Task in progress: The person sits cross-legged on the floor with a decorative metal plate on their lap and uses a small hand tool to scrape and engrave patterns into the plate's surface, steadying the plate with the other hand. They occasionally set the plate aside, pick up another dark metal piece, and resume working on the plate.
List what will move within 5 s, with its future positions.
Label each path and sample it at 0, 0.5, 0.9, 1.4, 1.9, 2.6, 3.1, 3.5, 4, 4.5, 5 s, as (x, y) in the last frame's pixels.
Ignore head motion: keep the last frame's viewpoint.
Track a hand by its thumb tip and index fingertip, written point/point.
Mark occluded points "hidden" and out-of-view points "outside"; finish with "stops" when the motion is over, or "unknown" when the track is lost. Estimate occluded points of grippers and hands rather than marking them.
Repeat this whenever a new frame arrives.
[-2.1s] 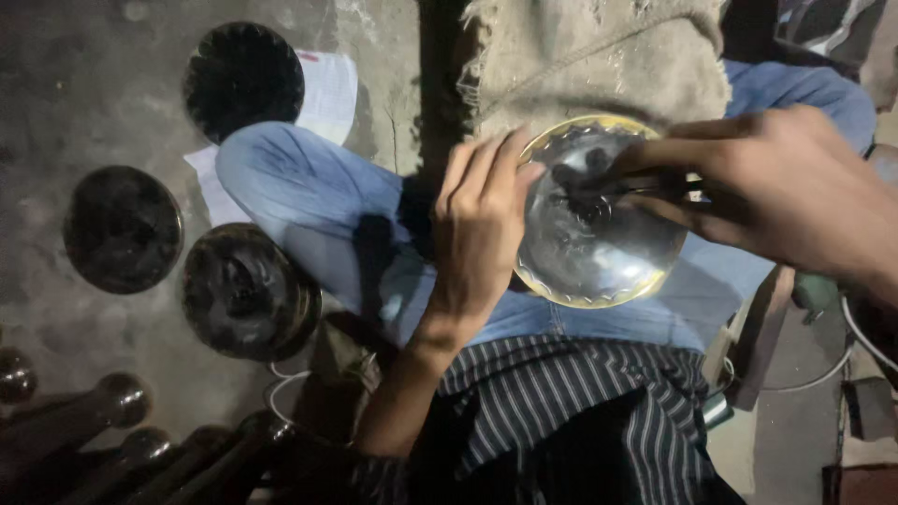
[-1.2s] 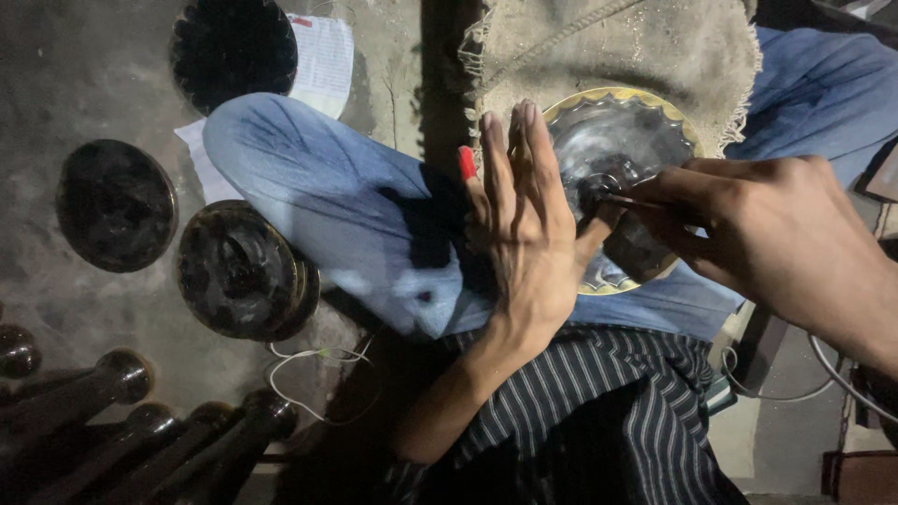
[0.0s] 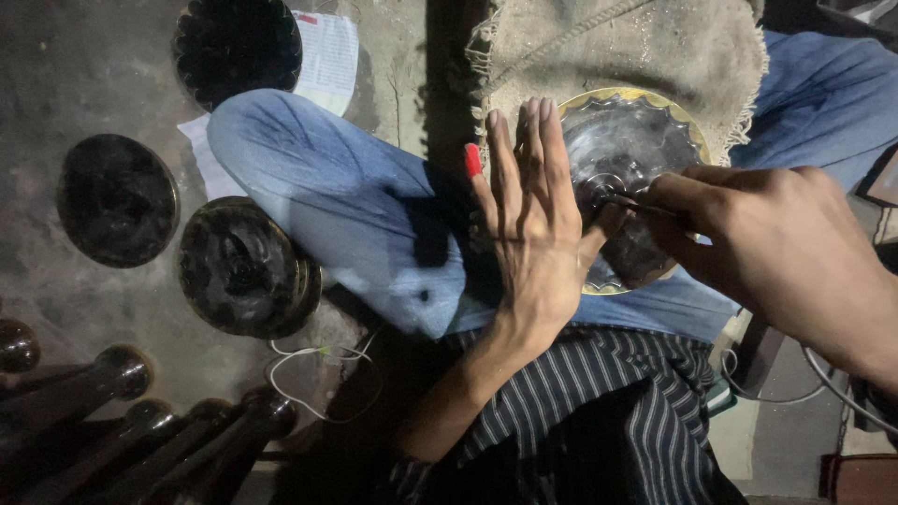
metal scribing compass: (657, 210) (623, 170) (622, 171) (629, 171) (631, 168) (633, 165) (629, 169) (629, 169) (630, 169) (628, 171) (672, 184)
left hand: (619, 220)/(544, 114) (540, 146)/(534, 91) (552, 117)/(550, 90) (551, 120)/(547, 100) (561, 123)/(537, 116) (572, 105)/(546, 101) (530, 158)/(508, 148) (526, 166)/(509, 168) (564, 110)/(543, 103) (531, 148)/(515, 152) (515, 188)/(501, 175)
right hand: (664, 233)/(664, 196) (675, 159)/(698, 150) (657, 136)/(670, 121) (657, 185)/(706, 142) (671, 176)/(686, 155) (690, 169)/(687, 165) (685, 178)/(691, 176) (681, 184)/(687, 179) (689, 186)/(691, 179) (680, 188)/(670, 171) (682, 194)/(687, 175)

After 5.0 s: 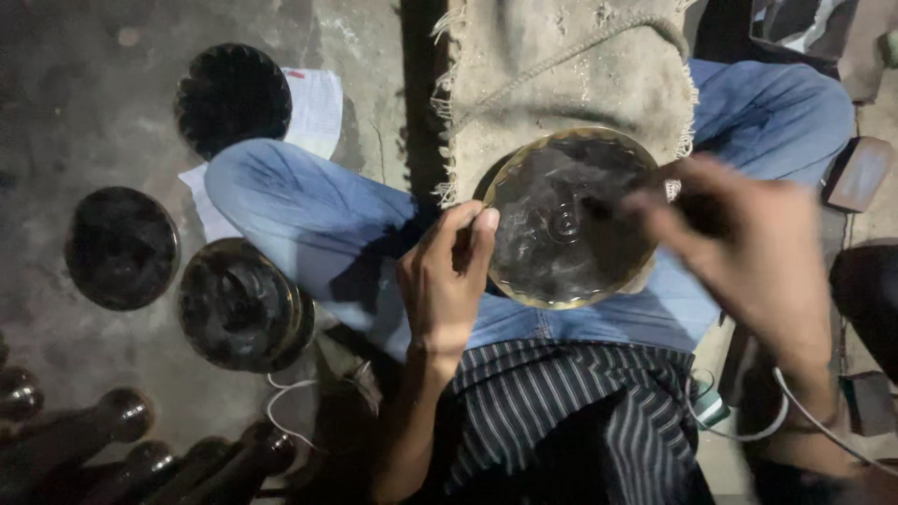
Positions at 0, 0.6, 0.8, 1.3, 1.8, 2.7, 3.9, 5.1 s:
black plate with scalloped brass rim: (571, 217) (258, 203) (90, 227) (108, 245) (119, 245) stops
black plate with scalloped brass rim: (239, 303) (239, 303) (239, 303) (239, 303) (235, 304) (402, 277) (576, 208) (576, 207)
metal scribing compass: (638, 203) (745, 134) (732, 124) (721, 128) (718, 129) (743, 190) (646, 225) (638, 229)
left hand: (491, 215)/(478, 203) (179, 247)/(176, 245) (60, 278)/(50, 279) (82, 282)/(73, 294) (186, 273)/(162, 277) (294, 243)/(296, 233) (592, 232)/(529, 131) (596, 229)/(525, 133)
right hand: (648, 212)/(652, 194) (751, 142)/(748, 143) (732, 137)/(734, 137) (721, 138)/(723, 138) (719, 137)/(722, 138) (717, 204)/(748, 160) (632, 236)/(638, 214) (624, 244)/(618, 218)

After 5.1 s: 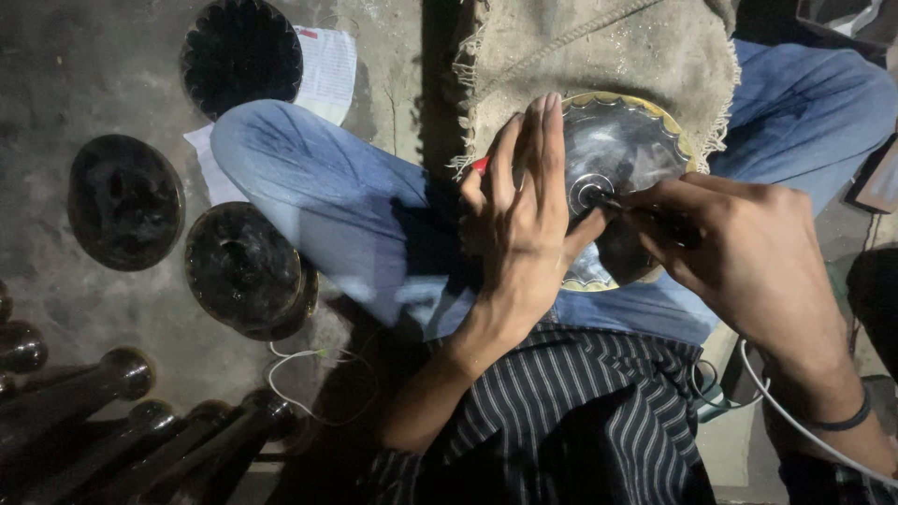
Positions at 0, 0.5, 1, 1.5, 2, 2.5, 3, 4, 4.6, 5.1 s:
metal scribing compass: (657, 217) (651, 217) (631, 190) (640, 173) (641, 178) (642, 181) (639, 183) (641, 183) (641, 185) (634, 207)
left hand: (611, 214)/(548, 108) (620, 210)/(551, 104) (590, 191)/(555, 95) (562, 107)/(563, 85) (512, 171)/(502, 150) (515, 179)/(500, 176) (518, 173)/(500, 178) (550, 119)/(527, 113) (532, 143)/(509, 142) (524, 243)/(507, 255)
right hand: (640, 232)/(636, 204) (636, 232)/(634, 209) (648, 205)/(626, 173) (656, 203)/(623, 166) (650, 210)/(637, 158) (650, 209)/(646, 166) (642, 209)/(634, 168) (645, 212)/(626, 154) (634, 213)/(628, 170) (628, 242)/(630, 185)

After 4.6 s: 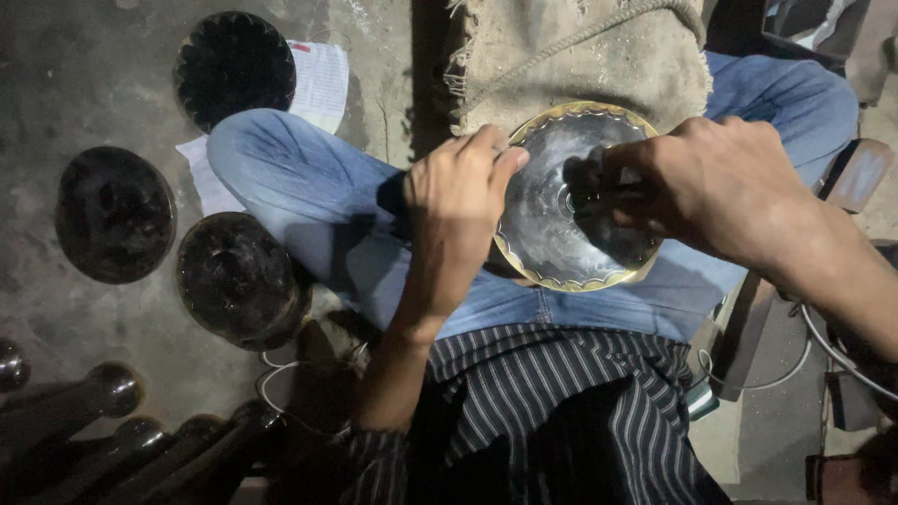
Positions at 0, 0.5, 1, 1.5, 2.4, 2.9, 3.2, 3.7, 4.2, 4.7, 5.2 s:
black plate with scalloped brass rim: (579, 196) (578, 196) (574, 199) (575, 199) (62, 221) (100, 209) stops
black plate with scalloped brass rim: (236, 276) (236, 276) (236, 276) (236, 276) (236, 276) (236, 276) (237, 278) (131, 273) (586, 191) (580, 202) (580, 202)
metal scribing compass: (626, 189) (619, 211) (676, 154) (726, 104) (714, 106) (712, 105) (715, 103) (726, 129) (743, 200) (673, 220) (646, 229)
left hand: (520, 150)/(498, 149) (515, 247)/(499, 260) (505, 254)/(482, 227) (497, 247)/(479, 226) (33, 278)/(23, 295) (128, 256)/(103, 264) (168, 280)/(150, 284) (4, 296)/(15, 305) (542, 130)/(541, 109) (591, 227)/(545, 127) (592, 227)/(535, 124)
right hand: (619, 216)/(612, 175) (615, 245)/(615, 190) (789, 106)/(792, 105) (725, 111)/(729, 112) (713, 115)/(720, 115) (711, 115)/(722, 111) (712, 115)/(723, 110) (725, 141)/(732, 139) (709, 212)/(745, 182) (655, 231)/(669, 178) (633, 242)/(638, 217)

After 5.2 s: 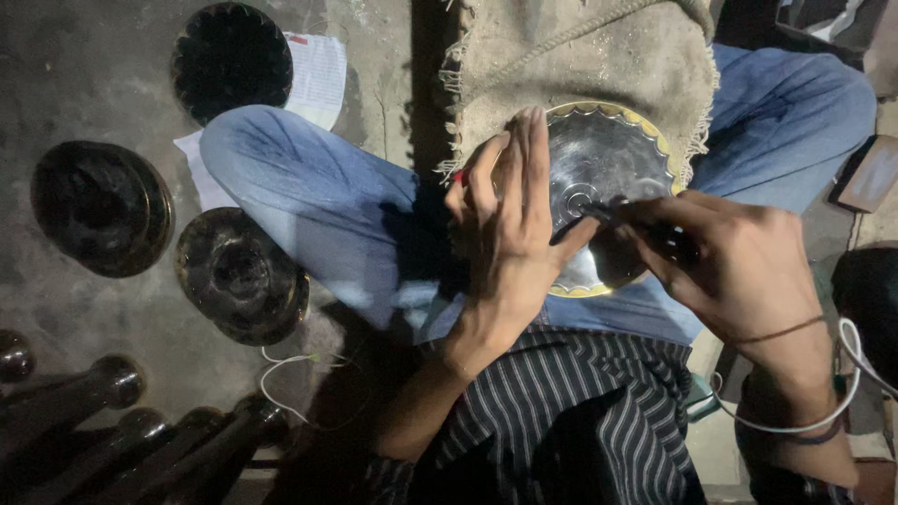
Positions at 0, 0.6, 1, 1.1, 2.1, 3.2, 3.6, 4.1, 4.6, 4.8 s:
metal scribing compass: (648, 229) (640, 223) (639, 222) (639, 222) (634, 225) (635, 209) stops
left hand: (593, 225)/(534, 120) (594, 225)/(528, 119) (598, 226)/(528, 119) (597, 224)/(526, 118) (591, 227)/(528, 116) (607, 220)/(533, 115) stops
right hand: (634, 242)/(641, 217) (627, 236)/(634, 213) (626, 237)/(633, 210) (624, 238)/(634, 211) (617, 235)/(622, 210) (639, 225)/(643, 194) (635, 227)/(641, 197) (635, 226)/(643, 204) (631, 229)/(640, 202) (636, 230)/(647, 208)

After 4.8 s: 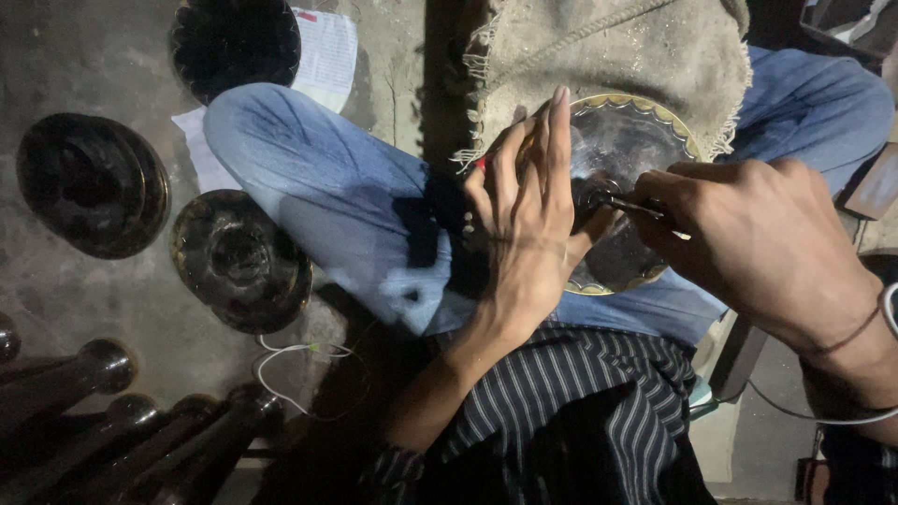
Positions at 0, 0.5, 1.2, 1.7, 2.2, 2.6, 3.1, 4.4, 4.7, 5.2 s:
black plate with scalloped brass rim: (605, 194) (605, 193) (605, 194) (594, 199) (593, 209) (591, 208) (593, 195) stops
metal scribing compass: (645, 210) (646, 211) (645, 215) (699, 192) (742, 221) (722, 197) (697, 190) (703, 194) stops
left hand: (619, 215)/(555, 104) (620, 215)/(556, 103) (614, 224)/(557, 105) (528, 185)/(500, 126) (530, 200)/(519, 149) (613, 264)/(576, 154) (572, 182)/(554, 122) (624, 251)/(546, 120) stops
right hand: (648, 228)/(659, 207) (647, 226)/(656, 199) (639, 232)/(644, 200) (703, 229)/(686, 193) (742, 214)/(767, 194) (732, 205)/(758, 186) (708, 204)/(738, 186) (647, 203)/(700, 176) (650, 199)/(702, 172) (645, 204)/(698, 183)

